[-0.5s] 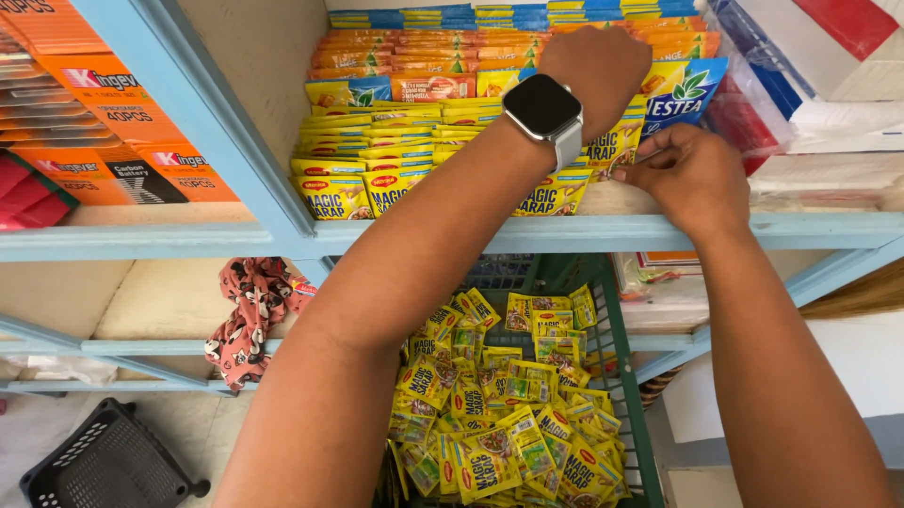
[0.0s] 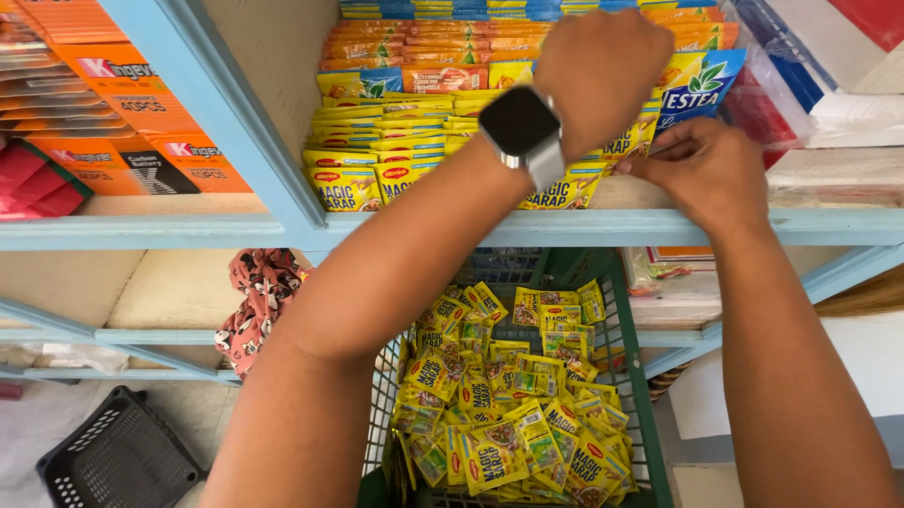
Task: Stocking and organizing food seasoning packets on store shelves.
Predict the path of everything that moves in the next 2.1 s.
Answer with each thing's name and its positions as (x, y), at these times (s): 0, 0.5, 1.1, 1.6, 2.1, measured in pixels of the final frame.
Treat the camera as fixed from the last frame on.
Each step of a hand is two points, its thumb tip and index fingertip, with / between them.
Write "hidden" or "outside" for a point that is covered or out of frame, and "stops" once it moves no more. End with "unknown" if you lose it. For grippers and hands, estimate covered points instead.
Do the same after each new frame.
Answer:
left hand: (638, 69)/(636, 58) (531, 356)/(532, 348) (488, 325)/(490, 322) (512, 306)/(518, 305) (521, 302)/(524, 271)
right hand: (624, 168)/(658, 154) (676, 235)/(695, 235) (503, 358)/(508, 350) (551, 318)/(543, 319) (550, 321)/(558, 316)

